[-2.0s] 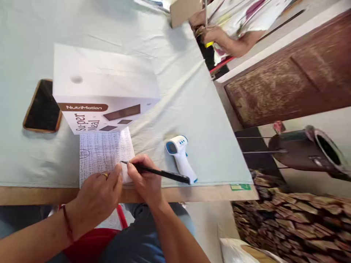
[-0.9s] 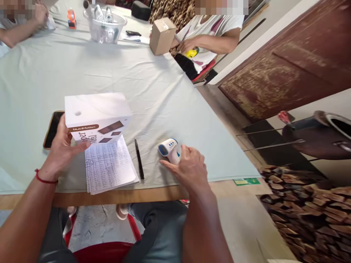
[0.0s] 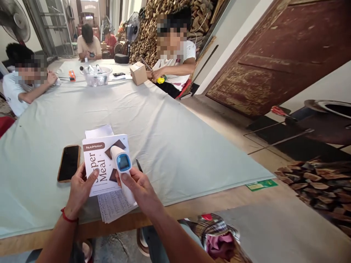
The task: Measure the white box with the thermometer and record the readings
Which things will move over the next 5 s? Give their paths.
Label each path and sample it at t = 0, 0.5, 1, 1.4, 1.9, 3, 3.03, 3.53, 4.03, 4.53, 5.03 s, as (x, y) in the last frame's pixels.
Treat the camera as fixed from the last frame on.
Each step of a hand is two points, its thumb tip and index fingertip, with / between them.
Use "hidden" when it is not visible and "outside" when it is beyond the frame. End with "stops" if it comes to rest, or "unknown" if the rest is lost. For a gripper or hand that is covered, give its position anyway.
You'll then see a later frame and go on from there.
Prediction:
white Super Meal box: (105, 164) (104, 165) (103, 165) (84, 151) (85, 148) (90, 148) (88, 148) (84, 146) (96, 148) (97, 151) (97, 151)
white and blue infrared thermometer: (123, 169) (126, 170) (129, 173) (149, 170) (169, 159) (176, 174) stops
black pen: (139, 167) (139, 167) (139, 167) (139, 167) (139, 167) (139, 167) (139, 167) (139, 167) (145, 175) (154, 191) (154, 189)
stack of handwritten record sheets: (114, 199) (114, 199) (114, 199) (114, 199) (114, 199) (111, 179) (111, 180) (110, 180) (114, 184) stops
left hand: (101, 169)/(95, 163) (102, 174)/(95, 164) (100, 173)/(92, 164) (87, 162)/(78, 157) (91, 160)/(80, 154) (89, 165)/(80, 156) (88, 165)/(79, 155) (87, 164)/(77, 153) (96, 168)/(81, 154) (121, 198)/(125, 192) (127, 213)/(136, 205)
right hand: (123, 173)/(121, 180) (124, 173)/(120, 183) (126, 178)/(123, 185) (142, 176)/(139, 180) (164, 166)/(164, 159) (116, 213)/(115, 187) (114, 213)/(114, 187) (121, 210)/(118, 196) (148, 178)/(142, 168) (146, 183)/(145, 178) (139, 188)/(138, 191)

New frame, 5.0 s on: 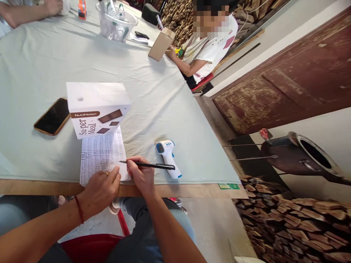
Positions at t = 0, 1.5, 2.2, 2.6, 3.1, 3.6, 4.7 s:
white Super Meal box: (98, 110) (98, 110) (98, 110) (98, 110) (98, 110) (94, 108) (78, 120)
white and blue infrared thermometer: (168, 156) (168, 156) (168, 156) (168, 156) (168, 156) (168, 156) (102, 150)
black pen: (148, 164) (142, 169) (143, 169) (144, 169) (146, 169) (131, 155) (131, 155)
left hand: (110, 179)/(120, 175) (111, 179)/(118, 177) (111, 179)/(118, 178) (110, 179)/(119, 176) (112, 178)/(119, 179) (82, 127)/(68, 101) (70, 132)/(66, 128)
right hand: (128, 161)/(126, 163) (123, 164)/(123, 168) (125, 164)/(124, 168) (125, 165)/(125, 167) (127, 164)/(127, 167) (145, 152)/(140, 139) (97, 155)/(96, 163)

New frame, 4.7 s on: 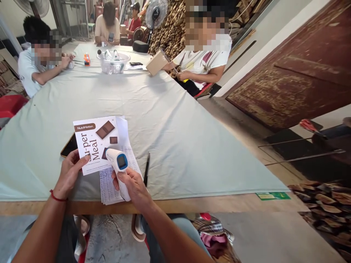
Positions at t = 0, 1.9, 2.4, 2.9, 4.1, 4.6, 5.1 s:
white Super Meal box: (97, 144) (85, 132) (92, 136) hidden (102, 135) stops
white and blue infrared thermometer: (120, 167) (144, 161) (176, 158) (183, 165) stops
black pen: (146, 170) (146, 170) (146, 170) (142, 173) (166, 176) stops
left hand: (92, 155)/(87, 151) (90, 146)/(84, 140) (99, 150)/(90, 141) unknown
right hand: (116, 172)/(116, 180) (138, 164)/(136, 164) (171, 163)/(177, 156) (151, 166)/(144, 165) (147, 177)/(146, 178) stops

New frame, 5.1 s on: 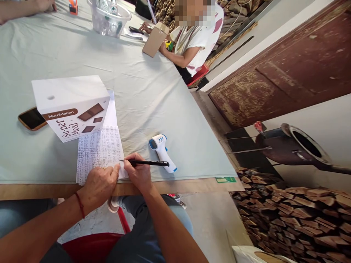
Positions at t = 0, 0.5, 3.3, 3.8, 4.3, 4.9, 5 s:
black pen: (145, 162) (148, 170) hidden hidden (130, 162) (129, 155) (129, 155)
left hand: (109, 173)/(116, 167) (119, 178)/(118, 178) unknown

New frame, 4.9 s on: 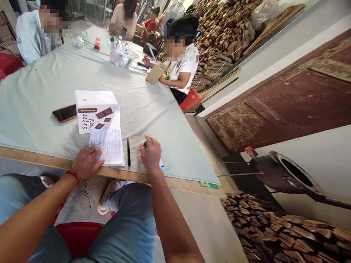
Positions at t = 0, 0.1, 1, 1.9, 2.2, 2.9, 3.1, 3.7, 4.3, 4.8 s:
white Super Meal box: (96, 111) (96, 111) (99, 112) (101, 115) (101, 115) (96, 107) (95, 107) (100, 103) stops
white and blue infrared thermometer: (154, 153) (153, 148) (115, 128) (113, 130) (112, 129) (144, 132) (154, 140) (155, 144) stops
black pen: (129, 153) (129, 153) (129, 153) (129, 153) (129, 153) (129, 153) (129, 153) (132, 147) (146, 150) (140, 157)
left hand: (102, 159)/(101, 154) (102, 159)/(102, 154) (93, 124)/(83, 115) (96, 120)/(90, 120) (97, 122)/(90, 121) (93, 123)/(86, 116) (90, 123)/(79, 115) (113, 161)/(119, 160) (120, 174)/(124, 165) (110, 172)/(117, 164)
right hand: (142, 146)/(144, 136) (146, 149)/(156, 143) (108, 137)/(108, 140) (107, 138)/(108, 144) (107, 137)/(108, 142) (138, 136)/(136, 139) (148, 145)/(154, 142) (132, 149)/(130, 142) (138, 148)/(130, 145) (124, 155)/(124, 154)

